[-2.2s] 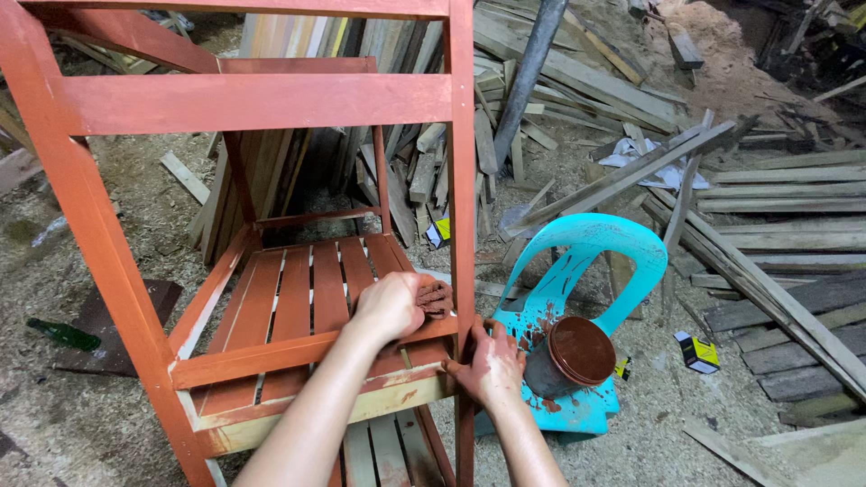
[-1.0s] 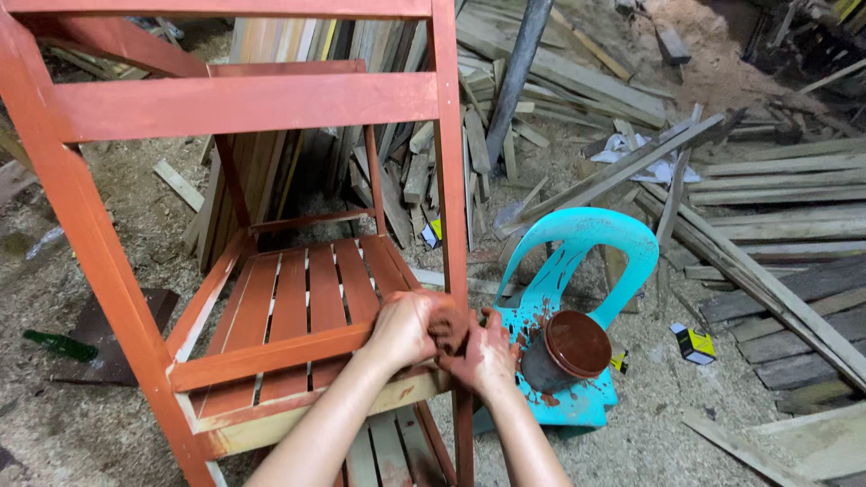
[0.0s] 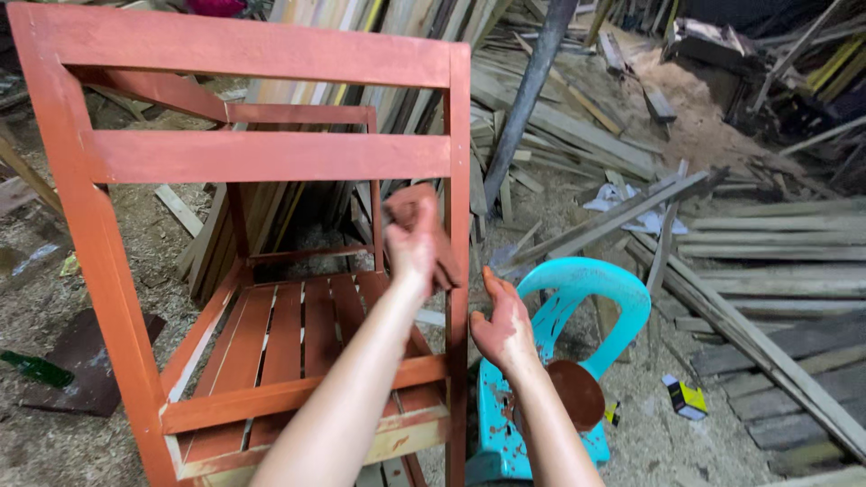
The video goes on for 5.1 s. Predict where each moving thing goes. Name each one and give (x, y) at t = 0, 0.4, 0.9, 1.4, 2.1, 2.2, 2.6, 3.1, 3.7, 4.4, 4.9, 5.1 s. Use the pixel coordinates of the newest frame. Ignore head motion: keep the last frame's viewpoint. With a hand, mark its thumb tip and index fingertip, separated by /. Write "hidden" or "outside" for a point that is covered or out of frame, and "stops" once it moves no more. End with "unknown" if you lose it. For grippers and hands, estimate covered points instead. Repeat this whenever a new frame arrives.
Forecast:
reddish-brown stained rag: (422, 227) (442, 218) (425, 228) (446, 221) (451, 230) (451, 244) (447, 320) (452, 269) (410, 358) (420, 354) (414, 329) (433, 391)
left hand: (429, 201)/(428, 208) (461, 208)/(457, 194) (438, 219)/(435, 211) (452, 206)/(453, 194) (460, 233)/(450, 195) (458, 238)/(454, 210) (436, 289)/(454, 284) (437, 246)/(449, 235) (448, 367)/(448, 364) (434, 360)/(439, 349) (410, 348)/(409, 328) (395, 356)/(416, 346)
right hand: (479, 315)/(489, 269) (453, 288)/(468, 238) (454, 296)/(466, 245) (456, 292)/(465, 245) (486, 300)/(476, 246) (492, 300)/(476, 247) (494, 298)/(478, 244) (497, 296)/(477, 245) (498, 288)/(478, 238) (477, 383)/(466, 349) (489, 387)/(475, 356) (478, 379)/(466, 346)

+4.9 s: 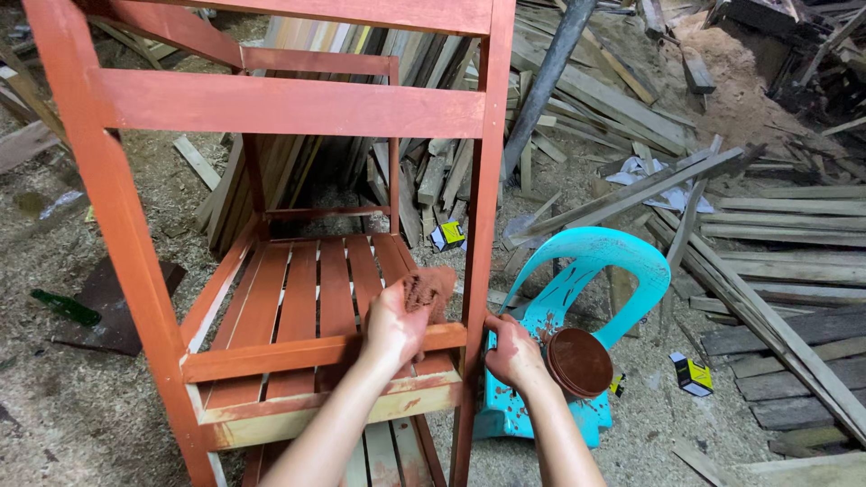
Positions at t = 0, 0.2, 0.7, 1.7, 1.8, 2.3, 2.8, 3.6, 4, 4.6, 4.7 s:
reddish-brown stained rag: (428, 291) (443, 351) (459, 368) (460, 370) (460, 372) (450, 371) (449, 374) (445, 357) (441, 360) (428, 395) (432, 397)
left hand: (422, 309)/(422, 290) (407, 315)/(428, 308) (447, 334)/(461, 332) (444, 338)/(455, 336) (445, 347)/(456, 349) (435, 342)/(435, 347) (447, 354)/(432, 356) (450, 373)/(433, 337) (441, 377)/(443, 345) (424, 380)/(422, 369) (425, 356)/(416, 353)
right hand: (498, 351)/(486, 321) (488, 343)/(477, 311) (496, 364)/(495, 325) (490, 375)/(484, 337) (492, 377)/(487, 338) (503, 393)/(485, 341) (497, 397)/(481, 338) (485, 407)/(477, 345) stops

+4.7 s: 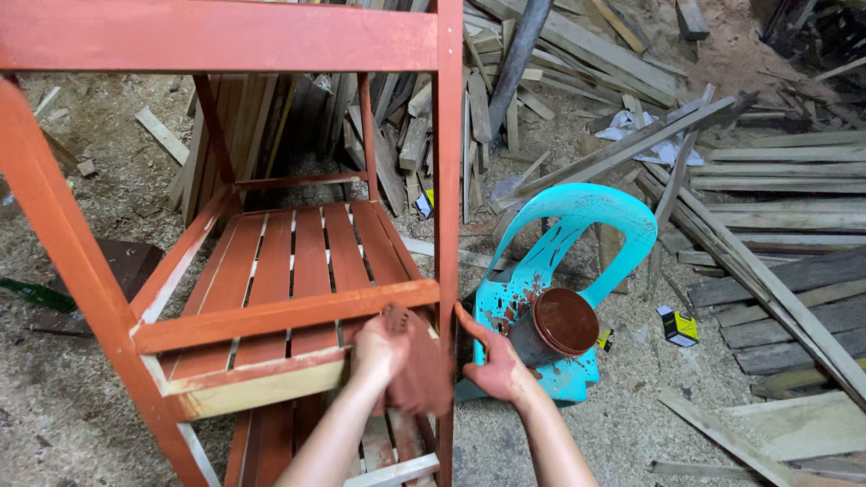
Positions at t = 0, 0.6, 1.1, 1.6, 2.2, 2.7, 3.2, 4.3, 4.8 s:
reddish-brown stained rag: (419, 363) (432, 347) (399, 373) (443, 346) (439, 327) (445, 335) (455, 351) (447, 330) (372, 347)
left hand: (411, 323)/(402, 321) (433, 328)/(413, 326) (406, 346)/(392, 329) (413, 348)/(403, 339) (384, 379)/(385, 309) (379, 386)/(382, 319) (386, 385)/(399, 329) (376, 379)/(366, 336) (349, 388)/(327, 345)
right hand: (471, 369)/(459, 308) (456, 370)/(456, 316) (465, 357)/(463, 310) (449, 383)/(453, 323) (449, 335)/(447, 302) (463, 346)/(467, 320) (481, 365)/(480, 348) (469, 361)/(466, 314) (381, 360)/(377, 328)

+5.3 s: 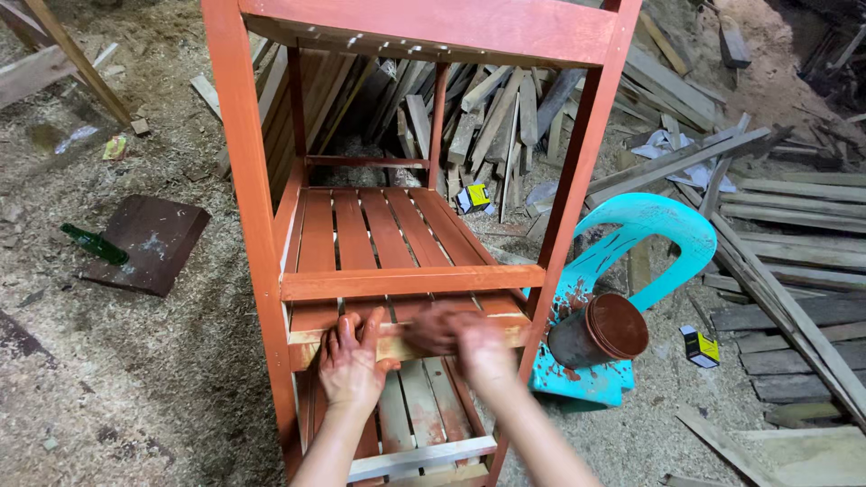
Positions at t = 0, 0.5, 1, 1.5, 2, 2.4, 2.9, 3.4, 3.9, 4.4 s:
reddish-brown stained rag: (433, 330) (361, 341) (430, 324) (402, 327) (326, 329) (325, 333) (330, 323) (334, 321) (323, 331) (332, 345)
left hand: (394, 366)/(378, 307) (348, 377)/(340, 334) (324, 328)/(334, 338) (311, 340)/(339, 341) (324, 363)/(310, 334) (327, 372)/(309, 339) (335, 373)/(308, 327) (325, 375)/(299, 335) (321, 380)/(313, 350) (327, 383)/(335, 342)
right hand: (458, 326)/(442, 319) (371, 345)/(362, 318) (447, 332)/(430, 308) (414, 340)/(398, 313) (347, 350)/(324, 308) (341, 335)/(330, 303) (308, 327)/(327, 299) (323, 315)/(328, 300) (302, 322)/(335, 314) (322, 328)/(324, 301)

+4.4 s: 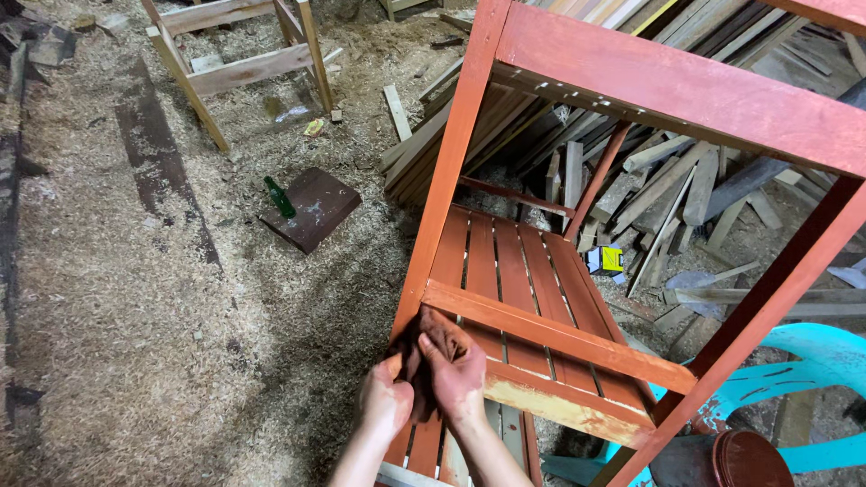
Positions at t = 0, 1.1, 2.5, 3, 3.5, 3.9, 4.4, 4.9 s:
reddish-brown stained rag: (425, 354) (420, 338) (425, 351) (418, 338) (435, 353) (481, 391) (446, 362) (426, 355)
left hand: (406, 386)/(425, 351) (407, 330)/(401, 306) (395, 349)/(402, 291) (393, 305)/(395, 296) (404, 362)/(397, 299) (393, 354)/(396, 297) (398, 368)/(399, 304) (388, 365)/(404, 306)
right hand: (422, 336)/(431, 311) (417, 349)/(428, 307) (418, 346)/(420, 315) (422, 365)/(429, 316) (442, 366)/(451, 348) (475, 385)/(480, 343) (428, 388)/(425, 327) (419, 341)/(439, 308)

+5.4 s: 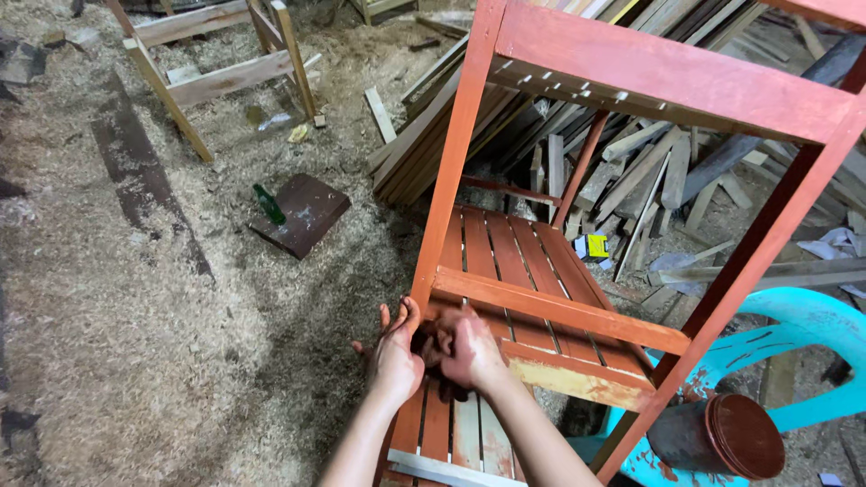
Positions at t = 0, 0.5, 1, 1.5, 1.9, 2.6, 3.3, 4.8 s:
reddish-brown stained rag: (440, 352) (456, 347) (564, 366) (433, 348) (514, 384) (422, 348) (438, 363) (626, 405)
left hand: (405, 355)/(413, 293) (412, 342)/(415, 292) (416, 355)/(404, 295) (385, 349)/(391, 291) (394, 351)/(392, 296) (379, 340)/(379, 289) (380, 353)/(396, 335) (533, 383)/(536, 356)
right hand: (444, 351)/(445, 316) (413, 349)/(437, 294) (563, 357)/(554, 332) (417, 358)/(408, 331) (495, 396)/(488, 366) (379, 371)/(369, 342) (401, 378)/(406, 334) (616, 399)/(636, 384)

